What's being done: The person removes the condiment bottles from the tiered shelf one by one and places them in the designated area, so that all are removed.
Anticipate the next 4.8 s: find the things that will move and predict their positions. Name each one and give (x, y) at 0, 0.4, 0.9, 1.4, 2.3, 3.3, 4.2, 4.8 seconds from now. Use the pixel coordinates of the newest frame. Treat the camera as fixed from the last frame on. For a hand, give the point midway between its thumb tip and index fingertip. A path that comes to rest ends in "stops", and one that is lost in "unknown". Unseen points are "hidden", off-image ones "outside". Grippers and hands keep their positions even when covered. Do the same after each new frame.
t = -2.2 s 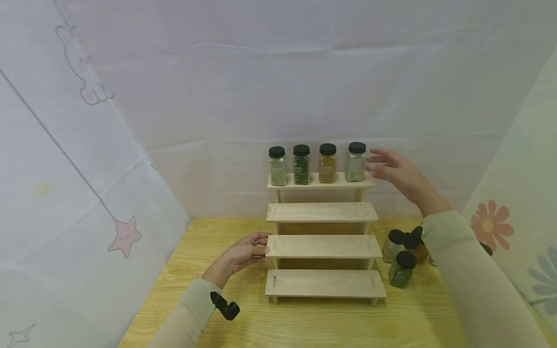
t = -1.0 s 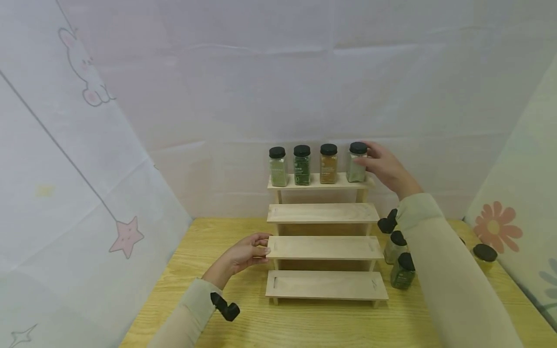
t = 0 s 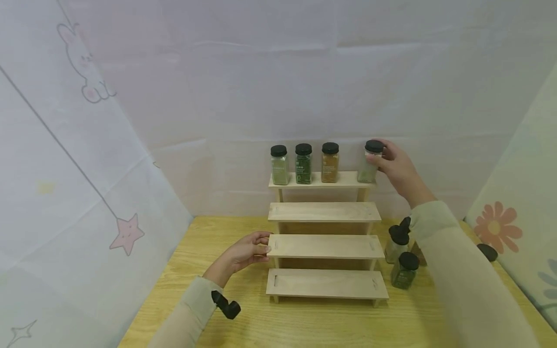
pale spice jar with black lid: (370, 161) (380, 163) (385, 178) (397, 190) (417, 215) (439, 236) (448, 256) (445, 264)
right hand: (361, 149) (371, 151) (377, 166) (388, 178) (409, 203) (433, 224) (444, 242) (441, 251)

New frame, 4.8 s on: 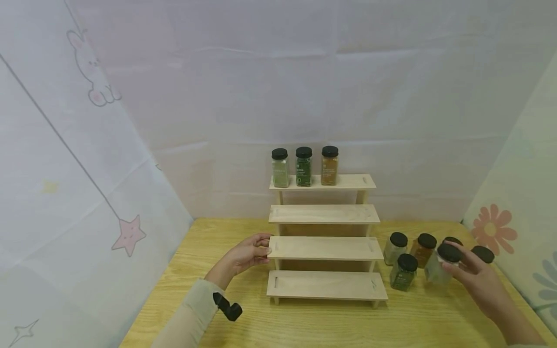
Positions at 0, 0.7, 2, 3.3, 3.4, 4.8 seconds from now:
pale spice jar with black lid: (442, 264) (434, 271) (430, 275) (431, 276) (431, 276) hidden
right hand: (438, 252) (430, 258) (427, 258) (376, 179) (372, 177) (330, 153)

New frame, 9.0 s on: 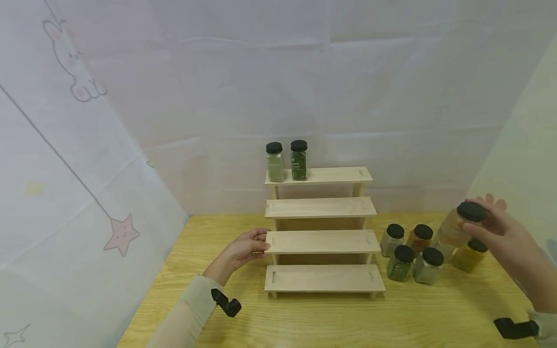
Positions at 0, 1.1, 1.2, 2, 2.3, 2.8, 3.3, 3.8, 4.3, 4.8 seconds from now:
tan-brown spice jar with black lid: (460, 225) (476, 250) (476, 252) (469, 264) (467, 268) stops
right hand: (459, 212) (471, 237) (471, 240) (464, 252) (462, 255) (458, 257) (455, 257) (453, 258) (459, 240) (443, 218)

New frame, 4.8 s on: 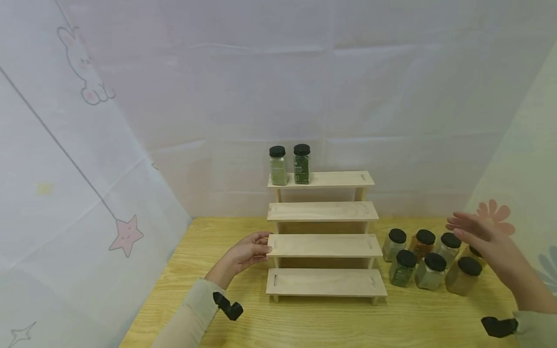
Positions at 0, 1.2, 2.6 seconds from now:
right hand: (446, 222) (377, 187) unknown

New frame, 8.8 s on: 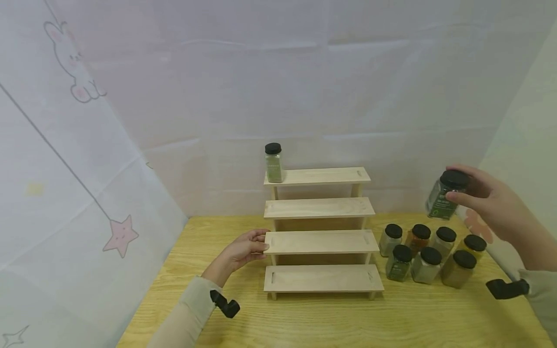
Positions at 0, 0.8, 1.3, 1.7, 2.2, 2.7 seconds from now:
dark green herb jar with black lid: (446, 194) (478, 209) (495, 223) (503, 232) (505, 241) (505, 249)
right hand: (441, 182) (472, 195) (490, 208) (497, 217) (499, 226) (497, 235)

